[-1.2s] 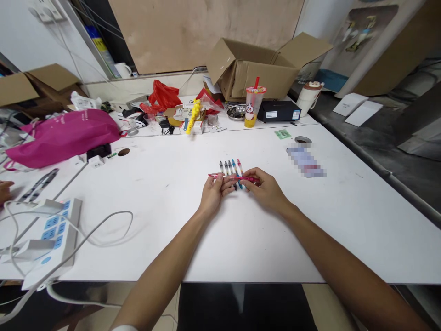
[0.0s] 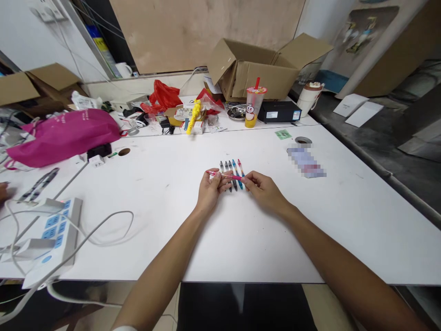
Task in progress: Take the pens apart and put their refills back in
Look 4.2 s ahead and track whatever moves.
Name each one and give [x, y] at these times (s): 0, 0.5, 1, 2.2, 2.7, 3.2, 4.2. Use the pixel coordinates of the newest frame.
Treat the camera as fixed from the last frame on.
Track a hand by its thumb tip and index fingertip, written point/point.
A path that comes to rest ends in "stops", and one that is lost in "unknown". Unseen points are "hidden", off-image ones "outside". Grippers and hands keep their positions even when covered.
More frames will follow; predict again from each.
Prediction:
red pen: [228, 177] [229, 177] [229, 181] [248, 171] stops
left hand: [222, 171]/[220, 172] [224, 172]/[221, 173] [220, 172]/[214, 164] [213, 174]/[214, 170] stops
right hand: [243, 179]/[244, 187] [243, 178]/[243, 194] [239, 183]/[238, 192] [265, 169]/[264, 179] unknown

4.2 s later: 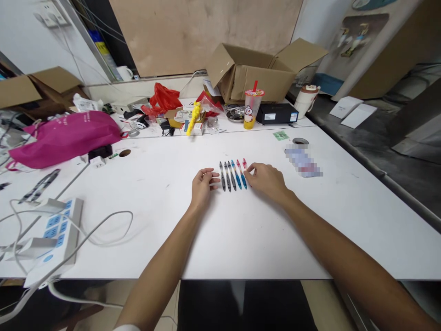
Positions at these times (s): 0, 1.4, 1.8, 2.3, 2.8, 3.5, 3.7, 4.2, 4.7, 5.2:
pen with blue grip and red top: [242, 175] [228, 178] [227, 177] [226, 177] [224, 171] [228, 176] stops
left hand: [212, 174]/[213, 172] [219, 169]/[219, 174] [217, 169]/[217, 174] [211, 168]/[220, 176] [200, 166]/[204, 172] [210, 166]/[211, 172] [203, 165]/[205, 171] [202, 165]/[205, 170] [208, 166]/[211, 172] [209, 167]/[213, 173]
right hand: [247, 174]/[248, 175] [235, 181]/[235, 183] [238, 179]/[238, 174] [238, 180]/[237, 179] [252, 169]/[252, 168] [241, 177]/[240, 180] [243, 175]/[242, 177] stops

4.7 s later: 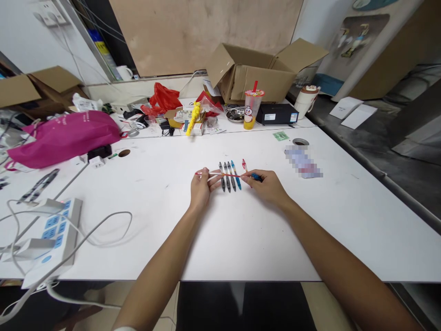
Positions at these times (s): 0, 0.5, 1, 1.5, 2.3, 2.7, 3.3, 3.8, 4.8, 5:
pen with blue grip and red top: [229, 175] [227, 176] [230, 179] [229, 179] [225, 178] [222, 177] [223, 180] [243, 174] stops
blue pen: [236, 176] [236, 176] [236, 176] [236, 176] [236, 176] [236, 176] [236, 176] [236, 176] [244, 167] [241, 161]
left hand: [207, 167]/[210, 173] [208, 168]/[212, 174] [215, 169]/[215, 174] [222, 172]/[221, 174] [219, 170]/[216, 175] [214, 169]/[206, 167] [220, 173]/[210, 159] [210, 167]/[212, 181] [216, 178]/[217, 174] [216, 173]/[218, 171]
right hand: [241, 178]/[241, 180] [243, 177]/[243, 179] [238, 184]/[235, 181] [238, 182]/[236, 182] [237, 182]/[240, 188] [237, 182]/[238, 189] [229, 198]/[238, 205] [244, 184]/[254, 195] [250, 171]/[245, 166] [250, 171]/[245, 165]

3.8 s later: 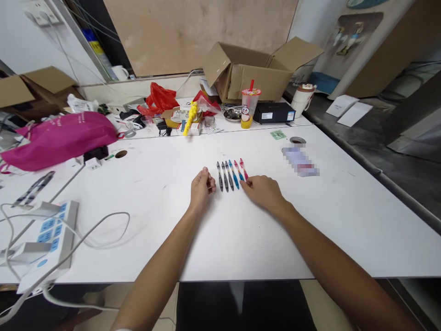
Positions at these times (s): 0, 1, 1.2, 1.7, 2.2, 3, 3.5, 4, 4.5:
blue pen: [234, 175] [241, 166] [238, 160] [220, 179] [224, 178] [220, 177] [223, 171] stops
left hand: [208, 167]/[210, 180] [214, 177]/[215, 174] [214, 173]/[216, 171] [218, 170]/[218, 173] [217, 169]/[217, 174] [211, 168]/[215, 176] [200, 166]/[203, 171] [207, 166]/[208, 172] [196, 165]/[200, 170]
right hand: [242, 183]/[252, 194] [248, 170]/[242, 166] [247, 170]/[243, 164] [234, 179]/[232, 194] [234, 182]/[234, 181] [238, 182]/[236, 186] [250, 169]/[249, 168] [239, 176]/[238, 178] [242, 174]/[241, 174]

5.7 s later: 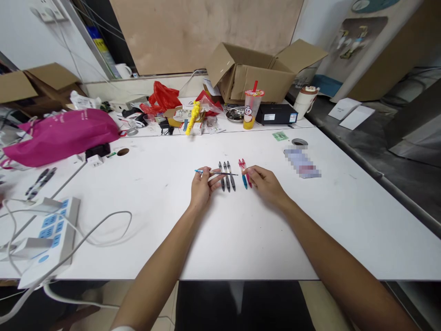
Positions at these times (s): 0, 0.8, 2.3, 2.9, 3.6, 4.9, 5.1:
blue pen: [219, 173] [227, 176] [225, 178] [224, 178] [219, 180] [242, 167] [242, 167]
left hand: [208, 165]/[210, 171] [215, 167]/[215, 172] [220, 169]/[218, 174] [219, 170]/[216, 174] [214, 169]/[207, 163] stops

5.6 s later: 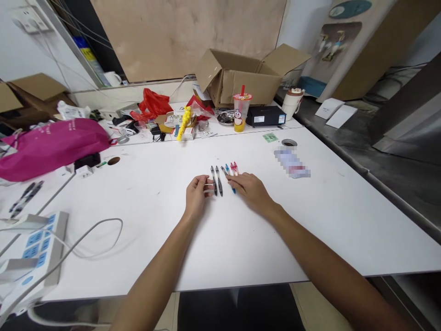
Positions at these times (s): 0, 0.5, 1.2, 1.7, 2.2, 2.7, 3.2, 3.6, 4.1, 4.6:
black pen: [227, 177] [214, 181] [219, 182] [217, 182] [215, 183] [216, 180] [216, 179] [220, 181] stops
left hand: [206, 176]/[208, 179] [204, 172]/[207, 173] [209, 174]/[209, 179] [207, 174]/[207, 179] [204, 175]/[212, 182] [196, 173]/[200, 180] [195, 173]/[198, 178] [202, 172]/[203, 177] [191, 170]/[196, 176] [198, 172]/[199, 178]
right hand: [231, 182]/[225, 180] [232, 185]/[227, 184] [228, 186]/[226, 188] [227, 187]/[225, 182] [228, 186]/[224, 183] [235, 180]/[231, 178] [239, 176]/[237, 176] [231, 181]/[231, 186] [236, 176]/[236, 177] [234, 180]/[234, 180]

